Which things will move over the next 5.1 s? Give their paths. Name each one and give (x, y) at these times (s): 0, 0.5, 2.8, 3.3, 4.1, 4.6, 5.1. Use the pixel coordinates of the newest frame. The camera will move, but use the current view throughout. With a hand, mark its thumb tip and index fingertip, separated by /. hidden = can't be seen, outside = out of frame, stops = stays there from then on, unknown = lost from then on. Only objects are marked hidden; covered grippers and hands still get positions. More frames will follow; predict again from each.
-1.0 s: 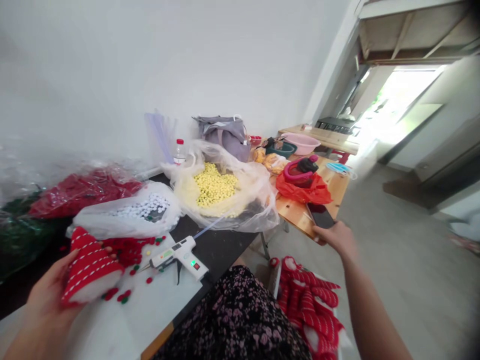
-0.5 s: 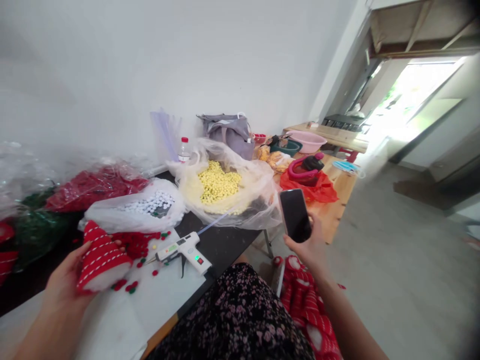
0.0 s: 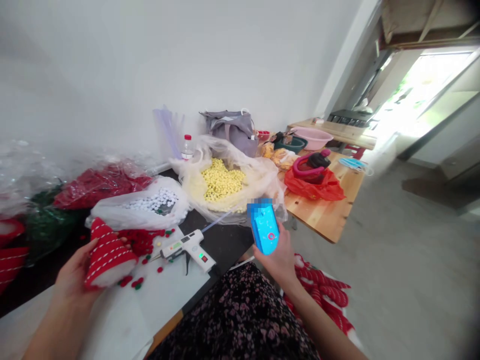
smartphone: (264, 226) (253, 231) (252, 236) stops
right hand: (257, 244)/(276, 221) (248, 248)/(264, 221) (245, 257)/(264, 233) (242, 257)/(258, 228) (263, 220)/(253, 213) (272, 258)/(257, 253) (272, 259)/(258, 253)

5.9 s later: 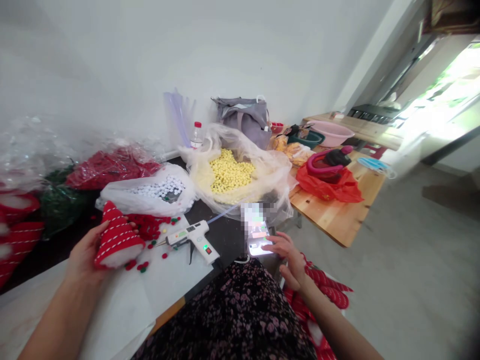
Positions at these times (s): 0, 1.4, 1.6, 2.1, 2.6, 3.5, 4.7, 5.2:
right hand: (279, 267)/(270, 250) (273, 267)/(264, 245) (271, 265)/(262, 244) (276, 259)/(269, 245) (268, 262)/(260, 244) (268, 257)/(262, 238) (277, 250)/(273, 237) (264, 253)/(261, 234)

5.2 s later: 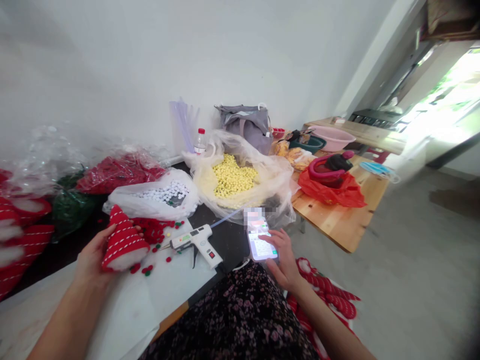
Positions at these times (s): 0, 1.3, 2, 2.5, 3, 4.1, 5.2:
right hand: (267, 258)/(264, 239) (268, 252)/(264, 236) (264, 252)/(272, 232) (277, 243)/(282, 249) (276, 237)/(276, 239) (275, 225)/(273, 226) (280, 228)/(277, 228)

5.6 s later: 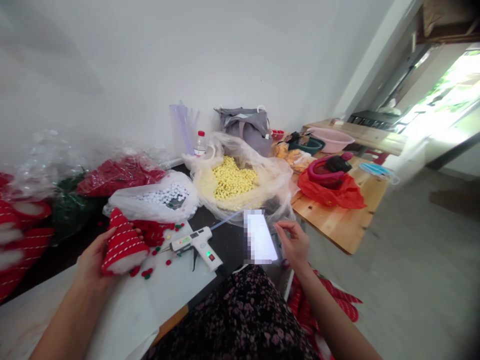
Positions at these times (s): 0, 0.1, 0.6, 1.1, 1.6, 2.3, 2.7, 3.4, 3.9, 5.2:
right hand: (277, 225)/(277, 227) (278, 225)/(279, 228) (277, 230)/(277, 233) (281, 238)/(279, 239) (273, 245)/(264, 240) (274, 245)/(267, 239) (279, 251)/(272, 248) (274, 244)/(268, 237) (275, 244)/(269, 236) (280, 237)/(280, 241)

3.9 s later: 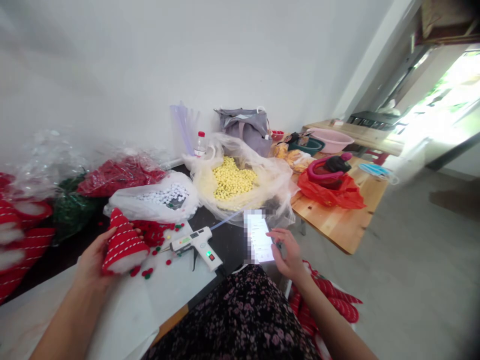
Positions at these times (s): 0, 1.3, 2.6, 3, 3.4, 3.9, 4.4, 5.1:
red gnome doll with white-stitched hat: (125, 245) (125, 244) (145, 242) stops
right hand: (275, 244)/(269, 236) (280, 237)/(280, 241) (270, 234)/(267, 232) (254, 245)/(251, 245) (254, 253)/(251, 251) (240, 261)/(230, 256) (267, 251)/(267, 228) (260, 252)/(264, 229)

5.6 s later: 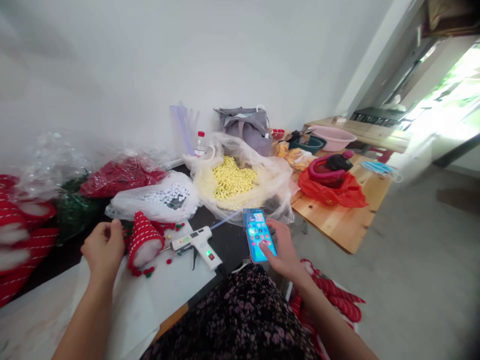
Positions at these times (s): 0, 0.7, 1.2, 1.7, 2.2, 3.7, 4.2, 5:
right hand: (262, 242)/(265, 224) (259, 242)/(254, 230) (269, 239)/(269, 230) (258, 249)/(263, 227) (255, 231)/(257, 216) (262, 235)/(267, 217) (269, 249)/(267, 229) (277, 252)/(268, 249)

